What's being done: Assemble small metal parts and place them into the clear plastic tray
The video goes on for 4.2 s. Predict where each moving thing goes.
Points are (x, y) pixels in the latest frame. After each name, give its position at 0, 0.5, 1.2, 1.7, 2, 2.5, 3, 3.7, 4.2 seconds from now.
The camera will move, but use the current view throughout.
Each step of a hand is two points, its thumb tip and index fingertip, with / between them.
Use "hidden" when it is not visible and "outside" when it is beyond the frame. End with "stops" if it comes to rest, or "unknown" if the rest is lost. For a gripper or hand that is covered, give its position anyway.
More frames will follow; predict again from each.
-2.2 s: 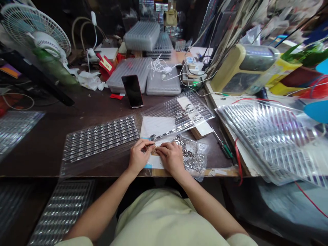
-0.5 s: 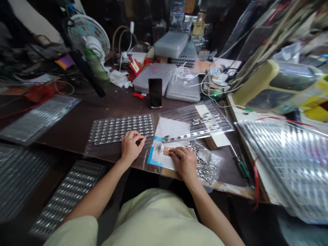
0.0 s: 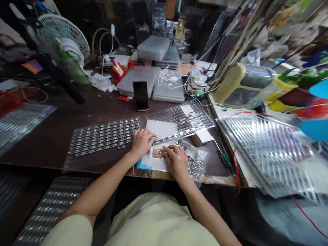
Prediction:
small metal part: (156, 141) (150, 144) (160, 152) (155, 147) (155, 148) (163, 149) (164, 152) (129, 141) hidden
left hand: (156, 138)/(156, 137) (148, 144)/(152, 142) (160, 153)/(161, 152) (156, 148)/(158, 147) (156, 148)/(157, 147) (163, 150)/(165, 148) (165, 154)/(167, 153) (132, 142)/(133, 141) (153, 138)/(154, 137)
right hand: (165, 152)/(163, 147) (171, 154)/(171, 151) (178, 150)/(174, 148) (165, 151)/(163, 146) (159, 152)/(156, 147) (175, 153)/(174, 151) (178, 151)/(175, 151) (159, 152)/(159, 152) (174, 156)/(176, 146)

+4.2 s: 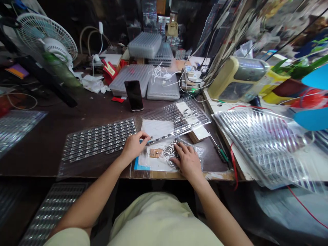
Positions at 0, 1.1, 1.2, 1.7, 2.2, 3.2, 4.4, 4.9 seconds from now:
small metal part: (150, 139) (157, 151) (156, 151) (152, 148) (152, 147) (162, 152) hidden hidden
left hand: (149, 138)/(149, 137) (157, 153)/(158, 151) (157, 153)/(158, 151) (152, 148)/(153, 147) (152, 148)/(153, 147) (162, 153)/(164, 150) (153, 141)/(152, 142) (144, 148)/(141, 144)
right hand: (172, 154)/(173, 145) (176, 149)/(172, 146) (177, 149)/(172, 145) (155, 152)/(155, 152) (163, 151)/(163, 150) (171, 151)/(167, 150) (156, 152)/(155, 152) (169, 157)/(176, 146)

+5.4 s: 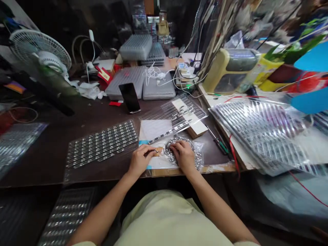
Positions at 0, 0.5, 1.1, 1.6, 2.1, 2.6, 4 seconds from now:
small metal part: (155, 150) (157, 150) (153, 147) (152, 144) (162, 149) (151, 142) hidden
left hand: (154, 151)/(156, 149) (156, 152)/(157, 150) (152, 148)/(153, 146) (152, 145)/(153, 144) (162, 151)/(164, 149) (151, 144)/(153, 141) (151, 150)/(152, 148)
right hand: (171, 146)/(171, 146) (174, 146)/(170, 144) (156, 150)/(155, 147) (170, 148)/(169, 148) (175, 146)/(171, 144) (171, 147)/(167, 146) (172, 149)/(171, 147)

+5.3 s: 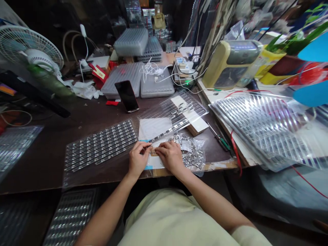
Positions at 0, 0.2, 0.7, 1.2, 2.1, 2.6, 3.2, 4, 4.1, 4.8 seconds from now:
small metal part: (151, 146) (151, 145) (161, 147) (162, 150) hidden hidden hidden hidden hidden hidden
small metal part: hidden hidden hidden hidden hidden (148, 144) (157, 150) (153, 147) (153, 147) (162, 147)
left hand: (151, 146)/(151, 145) (151, 147)/(152, 145) (162, 148)/(163, 146) (164, 151)/(165, 149) (149, 141)/(149, 141) (146, 145)/(150, 143) (157, 152)/(158, 149) (153, 148)/(153, 146) (153, 148)/(153, 146) (161, 149)/(163, 147)
right hand: (157, 151)/(156, 149) (167, 148)/(166, 143) (173, 147)/(170, 147) (173, 147)/(170, 146) (156, 151)/(155, 150) (172, 146)/(172, 147) (175, 145)/(171, 142) (155, 151)/(155, 149) (158, 150)/(157, 146) (177, 146)/(173, 145)

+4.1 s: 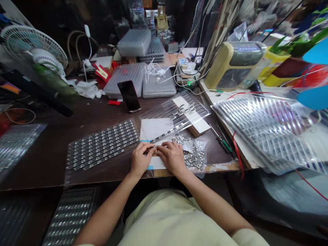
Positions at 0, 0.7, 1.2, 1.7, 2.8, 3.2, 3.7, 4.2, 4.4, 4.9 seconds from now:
small metal part: (155, 147) (163, 148) (164, 150) (133, 144) hidden hidden hidden hidden hidden hidden
small metal part: hidden hidden hidden hidden (154, 147) (158, 150) (159, 150) (155, 146) (155, 146) (164, 149)
left hand: (154, 148)/(155, 146) (163, 149)/(164, 147) (164, 151)/(166, 149) (132, 145)/(133, 144) (153, 148)/(155, 146) (157, 151)/(159, 149) (159, 152)/(160, 150) (154, 148)/(155, 146) (155, 147)/(157, 146) (165, 151)/(166, 149)
right hand: (160, 150)/(158, 146) (178, 147)/(175, 146) (178, 147)/(172, 144) (159, 151)/(160, 152) (173, 146)/(171, 145) (177, 148)/(174, 148) (175, 147)/(172, 146) (160, 150)/(158, 147) (169, 149)/(169, 144) (173, 147)/(172, 147)

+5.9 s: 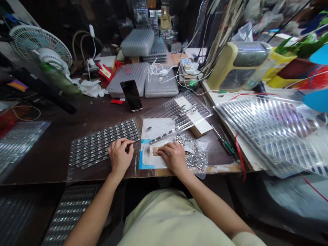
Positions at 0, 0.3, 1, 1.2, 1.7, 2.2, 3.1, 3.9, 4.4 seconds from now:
small metal part: (149, 128) (149, 127) (159, 147) (161, 149) (162, 149) (157, 146) (168, 148) (148, 141) hidden
left hand: (133, 143)/(134, 142) (150, 128)/(149, 128) (156, 149)/(157, 147) (158, 151)/(159, 148) (159, 151)/(161, 149) (155, 147)/(156, 145) (165, 150)/(166, 147) (148, 143)/(149, 140) (150, 141)/(150, 140)
right hand: (158, 151)/(159, 151) (158, 150)/(157, 150) (172, 148)/(172, 146) (171, 148)/(172, 148) (177, 146)/(172, 142) (158, 150)/(157, 149) (174, 148)/(173, 149) (163, 150)/(164, 150) (160, 150)/(159, 147)

